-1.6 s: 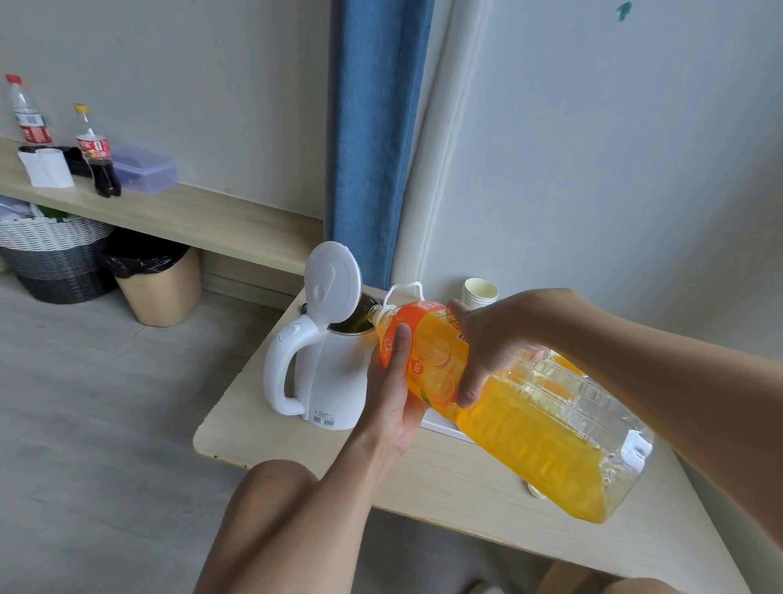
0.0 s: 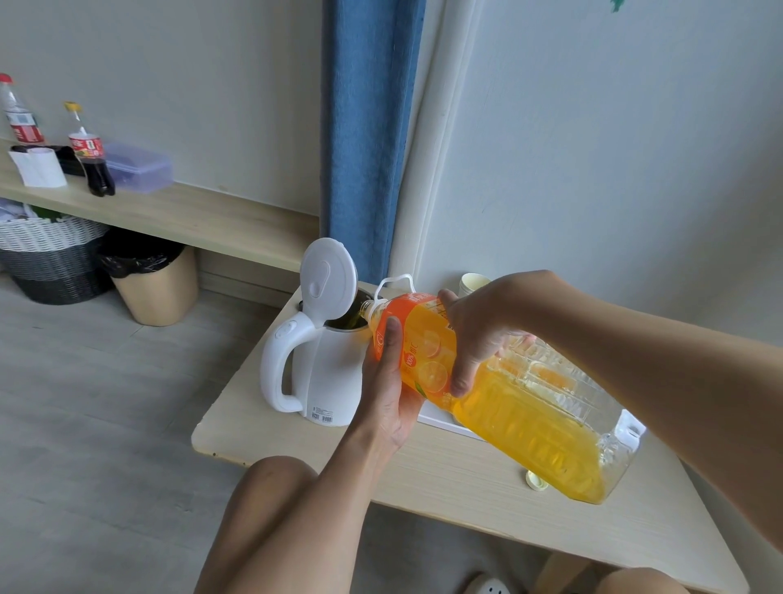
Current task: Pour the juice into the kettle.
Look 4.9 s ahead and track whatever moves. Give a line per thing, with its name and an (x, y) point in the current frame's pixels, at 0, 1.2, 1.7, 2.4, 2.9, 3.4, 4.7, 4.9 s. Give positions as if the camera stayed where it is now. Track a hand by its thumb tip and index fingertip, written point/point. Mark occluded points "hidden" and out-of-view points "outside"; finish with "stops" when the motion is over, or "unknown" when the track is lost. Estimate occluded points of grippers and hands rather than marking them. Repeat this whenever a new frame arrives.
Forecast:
large orange juice bottle: (498, 387) (497, 383) (496, 381) (495, 377) (495, 373) (493, 371) (491, 363) (491, 360)
right hand: (449, 398)/(436, 300) (454, 380)/(446, 306) (455, 373)/(450, 307) (450, 391)/(440, 303) (449, 386)/(437, 300) (446, 387)/(436, 297) (448, 376)/(431, 292) (449, 372)/(434, 292)

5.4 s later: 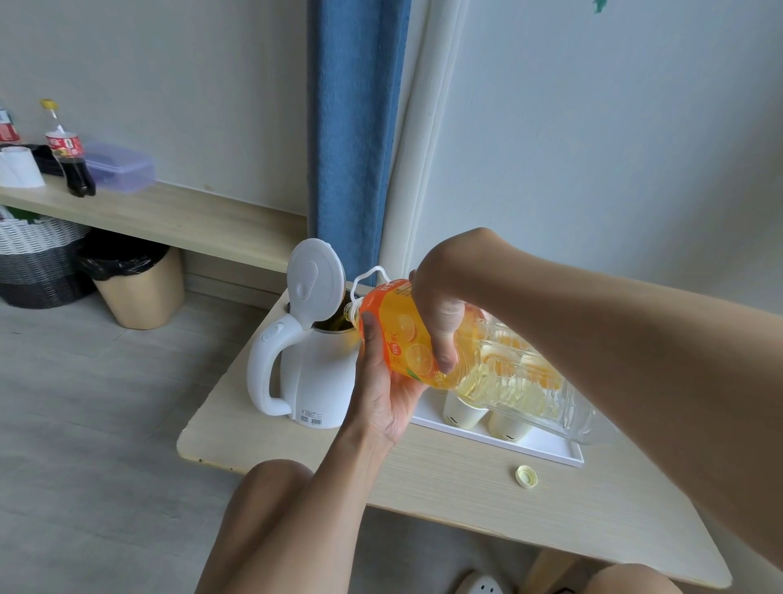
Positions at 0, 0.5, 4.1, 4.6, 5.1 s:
large orange juice bottle: (480, 354) (479, 346) hidden (472, 350) (482, 400)

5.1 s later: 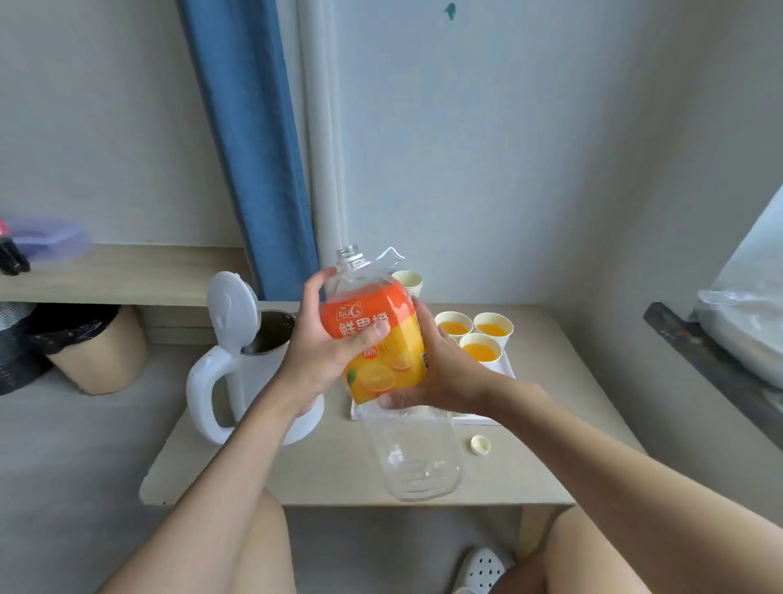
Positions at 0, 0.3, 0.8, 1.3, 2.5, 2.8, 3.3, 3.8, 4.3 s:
large orange juice bottle: (393, 380) (413, 407) (428, 397) stops
left hand: (388, 325)/(344, 268) (437, 382)/(397, 303) (438, 392)/(422, 308) (442, 396)/(420, 307) (439, 399)/(417, 313) stops
right hand: (371, 405)/(408, 289) (442, 447)/(436, 353) (470, 446)/(465, 421) (490, 355)/(483, 340) (414, 308)/(431, 297) (433, 304)/(426, 297) (434, 301)/(430, 304) (432, 267)/(434, 281) (403, 290)/(428, 286)

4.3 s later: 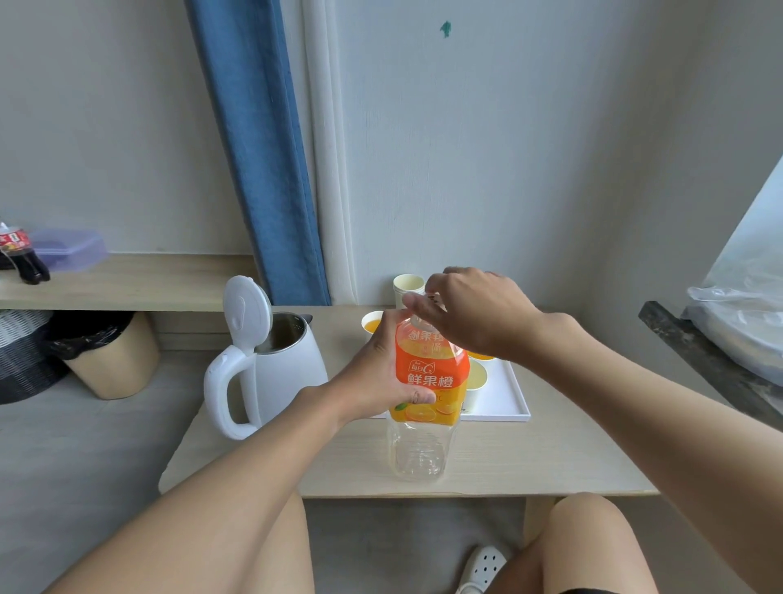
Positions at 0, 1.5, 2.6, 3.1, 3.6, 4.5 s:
large orange juice bottle: (427, 396) (428, 395) (430, 395) (431, 395) (427, 396) (354, 212)
left hand: (437, 394)/(414, 315) (438, 393)/(414, 315) (435, 396)/(415, 321) (439, 395)/(417, 319) (437, 397)/(416, 312) (386, 216)/(334, 159)
right hand: (404, 293)/(428, 290) (407, 294)/(437, 295) (405, 298)/(427, 298) (412, 290)/(429, 287) (401, 298)/(424, 291) (322, 174)/(381, 145)

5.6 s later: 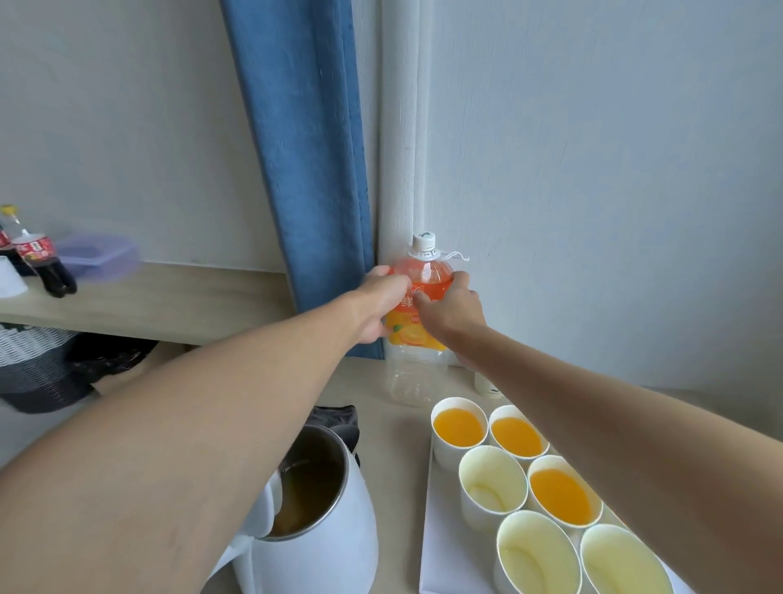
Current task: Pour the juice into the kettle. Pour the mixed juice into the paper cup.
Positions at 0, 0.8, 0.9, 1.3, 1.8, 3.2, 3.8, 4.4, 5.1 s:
white electric kettle: (312, 539) (312, 539) (312, 539) (302, 541) (300, 534) (365, 576) (607, 501) (718, 492) (700, 473)
left hand: (407, 298)/(415, 278) (196, 323)/(229, 307) (177, 397)/(186, 380) (228, 501)/(270, 427) (219, 511)/(310, 463) (273, 511)/(301, 517) (539, 490)/(519, 433) (719, 552)/(621, 442) (714, 544)/(582, 434)
right hand: (416, 289)/(444, 280) (340, 466)/(345, 439) (322, 525)/(321, 509) outside/(239, 557) outside/(191, 568) outside outside outside outside

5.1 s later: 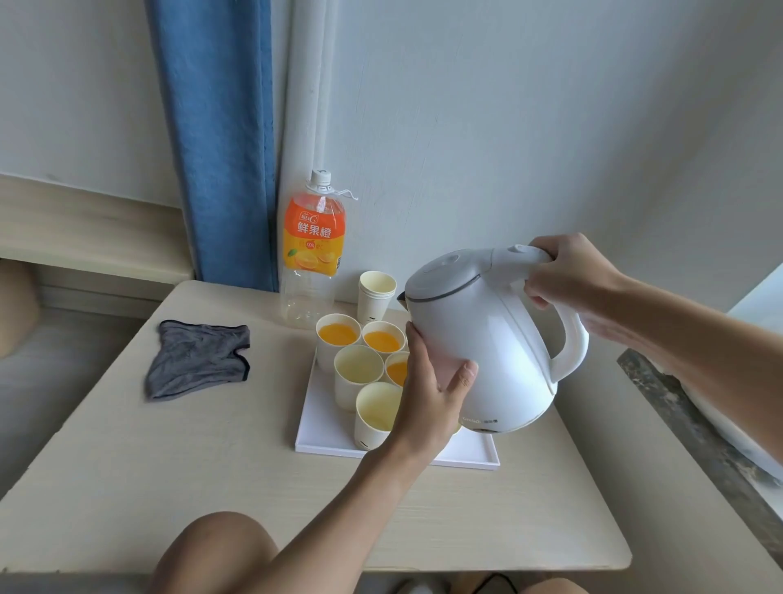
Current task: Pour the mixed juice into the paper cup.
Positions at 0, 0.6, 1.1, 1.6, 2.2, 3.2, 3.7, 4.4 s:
white electric kettle: (482, 340) (482, 344) (483, 347) (486, 351) stops
left hand: (474, 362)/(418, 317) (469, 367)/(420, 323) (467, 369)/(421, 326) (468, 373)/(425, 328) (470, 376)/(430, 330) (463, 375)/(429, 333) (473, 372)/(430, 330) (464, 372)/(428, 331)
right hand: (551, 297)/(535, 287) (540, 295)/(521, 283) (536, 296)/(515, 285) (539, 298)/(519, 288) (539, 294)/(519, 289) (531, 292)/(509, 288) (540, 299)/(521, 289) (533, 295)/(510, 288)

